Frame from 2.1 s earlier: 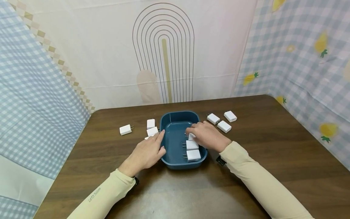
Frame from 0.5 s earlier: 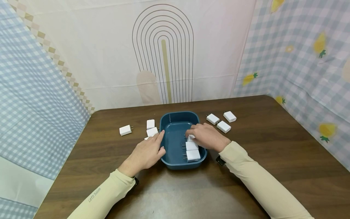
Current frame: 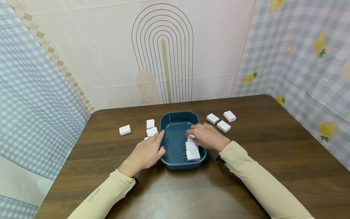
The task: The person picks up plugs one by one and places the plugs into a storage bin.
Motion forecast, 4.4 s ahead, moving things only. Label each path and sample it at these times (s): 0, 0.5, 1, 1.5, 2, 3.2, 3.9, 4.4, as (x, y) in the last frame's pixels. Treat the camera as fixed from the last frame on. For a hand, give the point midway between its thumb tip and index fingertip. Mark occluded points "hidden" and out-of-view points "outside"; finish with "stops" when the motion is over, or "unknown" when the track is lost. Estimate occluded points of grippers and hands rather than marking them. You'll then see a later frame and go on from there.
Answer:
right hand: (190, 139) (190, 139) (190, 140) (190, 140) (191, 140) (212, 118) (221, 122) (222, 123)

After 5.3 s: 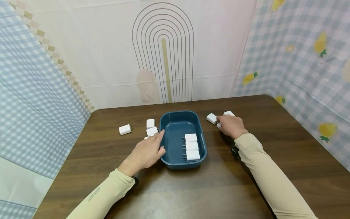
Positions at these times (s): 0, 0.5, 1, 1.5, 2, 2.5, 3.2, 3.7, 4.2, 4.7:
white plug: (220, 125) (220, 126) (219, 125) (215, 124) (210, 122) (203, 120) (193, 124) (191, 127) stops
right hand: (220, 125) (221, 125) (219, 125) (214, 124) (209, 122) (202, 119) (191, 124) (189, 127) stops

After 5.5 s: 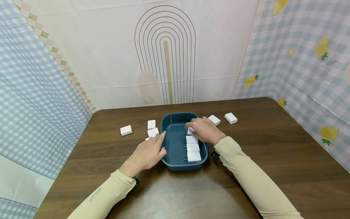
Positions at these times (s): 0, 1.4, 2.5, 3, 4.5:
right hand: (189, 132) (190, 133) (190, 135) (190, 131) (207, 121)

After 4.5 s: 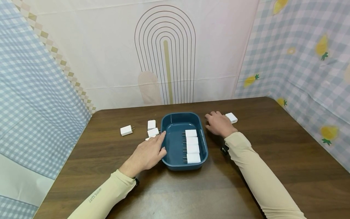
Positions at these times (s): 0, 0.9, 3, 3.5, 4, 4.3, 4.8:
white plug: hidden (211, 121) (199, 116) (193, 120) (191, 124) stops
right hand: (207, 121) (212, 120) (199, 115) (192, 119) (189, 123) stops

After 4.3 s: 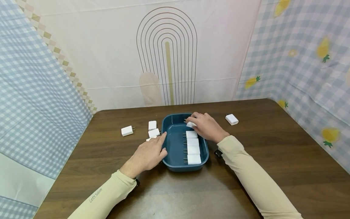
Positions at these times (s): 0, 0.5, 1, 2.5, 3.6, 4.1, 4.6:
right hand: (190, 125) (191, 127) (191, 127) (191, 129) (192, 125) (205, 114) (221, 114)

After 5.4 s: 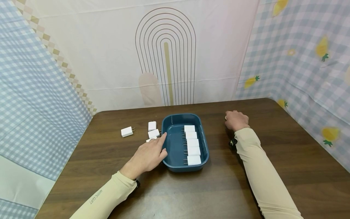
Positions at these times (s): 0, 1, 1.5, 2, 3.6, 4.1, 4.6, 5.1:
white plug: hidden (227, 120) (225, 121) (219, 118) (200, 121) (195, 126) (194, 129) (194, 131)
right hand: (227, 118) (227, 118) (226, 121) (220, 119) (199, 123) (193, 128) (192, 131) (193, 134)

